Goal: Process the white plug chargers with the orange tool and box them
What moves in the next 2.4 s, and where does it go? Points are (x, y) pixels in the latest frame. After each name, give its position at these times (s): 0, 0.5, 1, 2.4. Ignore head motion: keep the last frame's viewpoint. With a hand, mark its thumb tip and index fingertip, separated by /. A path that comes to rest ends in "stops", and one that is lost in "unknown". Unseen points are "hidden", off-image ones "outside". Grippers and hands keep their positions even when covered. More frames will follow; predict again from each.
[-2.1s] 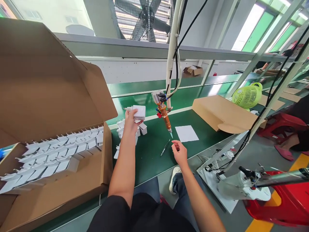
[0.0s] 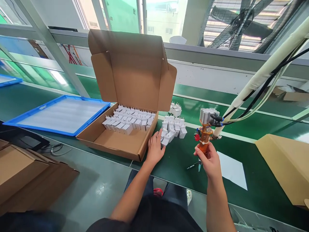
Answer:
orange pneumatic dispensing tool: (205, 139) (174, 132) (142, 121) (143, 131)
white plug charger: (165, 141) (156, 155) (159, 163) (158, 168)
left hand: (162, 146)/(161, 129) (158, 160)/(155, 146) (162, 171)/(161, 162) (162, 175)/(161, 168)
right hand: (196, 148)/(198, 146) (192, 151)/(195, 149) (172, 144)/(179, 143) (151, 143)/(163, 144)

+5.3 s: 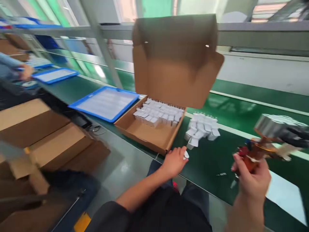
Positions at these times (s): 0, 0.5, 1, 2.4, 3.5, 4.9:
orange pneumatic dispensing tool: (253, 157) (269, 164) (269, 163) (219, 140) (217, 140) (247, 147)
white plug charger: (186, 155) (187, 150) (189, 144) stops
white plug charger: (193, 143) (193, 132) (213, 151) (190, 170) (194, 173) (191, 160)
left hand: (188, 162)/(187, 151) (199, 146)/(196, 129) (204, 153)/(212, 142) (194, 176)/(193, 166) (201, 179)/(197, 170) (192, 164)/(197, 152)
right hand: (234, 152)/(240, 154) (248, 166)/(253, 167) (247, 164)/(252, 165) (196, 144)/(210, 150) (192, 144)/(204, 147) (224, 151)/(230, 152)

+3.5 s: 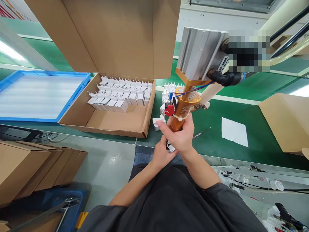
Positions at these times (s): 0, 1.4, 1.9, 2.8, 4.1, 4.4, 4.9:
orange pneumatic dispensing tool: (182, 110) (207, 108) (209, 110) (212, 111) hidden (216, 115) (194, 106)
white plug charger: (158, 122) (158, 122) (158, 122) (164, 118) (202, 113) stops
white plug charger: (171, 146) (166, 136) (165, 139) (166, 128) (196, 118) (196, 118) hidden
white plug charger: hidden (166, 107) (166, 107) (166, 107) (163, 111) (164, 135) (170, 140)
left hand: (178, 148)/(173, 142) (167, 139)/(170, 126) (169, 140)/(169, 133) (167, 131)/(164, 112) (165, 118)/(160, 105) (164, 138)/(160, 126) (163, 140)/(164, 131)
right hand: (159, 122)/(172, 121) (190, 118)/(196, 117) (193, 119)/(198, 118) (198, 120)/(202, 119) unknown

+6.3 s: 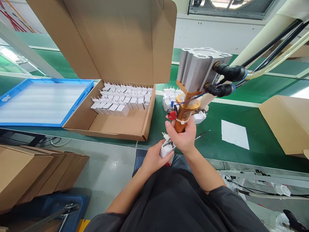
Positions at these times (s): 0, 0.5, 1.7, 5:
orange pneumatic dispensing tool: (185, 111) (185, 110) (194, 108) hidden
open cardboard box of chargers: (116, 110) (116, 110) (116, 110) (118, 118)
white plug charger: (167, 148) (168, 147) (166, 140) hidden
left hand: (172, 153)/(170, 143) (172, 152)/(169, 145) (171, 145)/(169, 138) (75, 113)/(74, 114)
right hand: (167, 123)/(172, 122) (159, 126)/(172, 121) (177, 124)/(181, 120) unknown

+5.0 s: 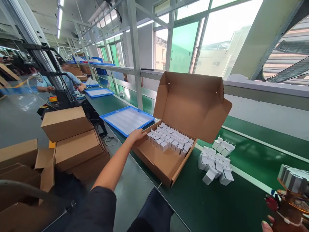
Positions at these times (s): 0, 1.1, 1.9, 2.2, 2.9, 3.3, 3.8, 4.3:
orange pneumatic dispensing tool: hidden hidden (293, 215) (293, 215) (293, 215) (286, 203) (257, 185) (236, 167)
open cardboard box of chargers: (165, 148) (135, 126) (147, 131) (147, 128) (156, 132) stops
white plug charger: (209, 177) (209, 177) (209, 177) (209, 177) (209, 177) (211, 167) (189, 181) (190, 179)
left hand: (147, 132)/(145, 132) (124, 122)/(119, 125) unknown

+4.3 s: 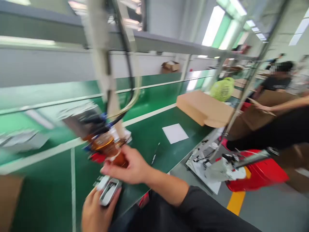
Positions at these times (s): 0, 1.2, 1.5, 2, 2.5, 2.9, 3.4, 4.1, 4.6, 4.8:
orange pneumatic dispensing tool: (110, 150) (105, 162) (99, 167) (98, 164) (123, 150) (129, 147) (137, 145) (151, 143) (150, 144) (146, 145)
white plug charger: (108, 190) (115, 212) (118, 211) (120, 208) (98, 211) (95, 206) (100, 211) (33, 201) stops
white plug charger: hidden hidden hidden hidden (103, 156) (103, 156) (103, 156) (103, 156) (106, 181) (111, 197)
left hand: (119, 191)/(110, 188) (125, 209)/(120, 204) (129, 203)/(125, 198) (134, 196)/(126, 191) (117, 206)/(110, 196) (109, 199)/(108, 185) (114, 198)/(109, 192) (91, 160)/(62, 154) (115, 187)/(104, 163) (122, 202)/(112, 176)
right hand: (98, 179)/(110, 166) (72, 203)/(91, 185) (54, 220)/(81, 194) (60, 217)/(85, 189) (103, 175)/(112, 163) (111, 170)/(123, 161) (120, 165)/(130, 156) (141, 159)/(145, 153) (139, 160)/(144, 154) (134, 162)/(141, 155)

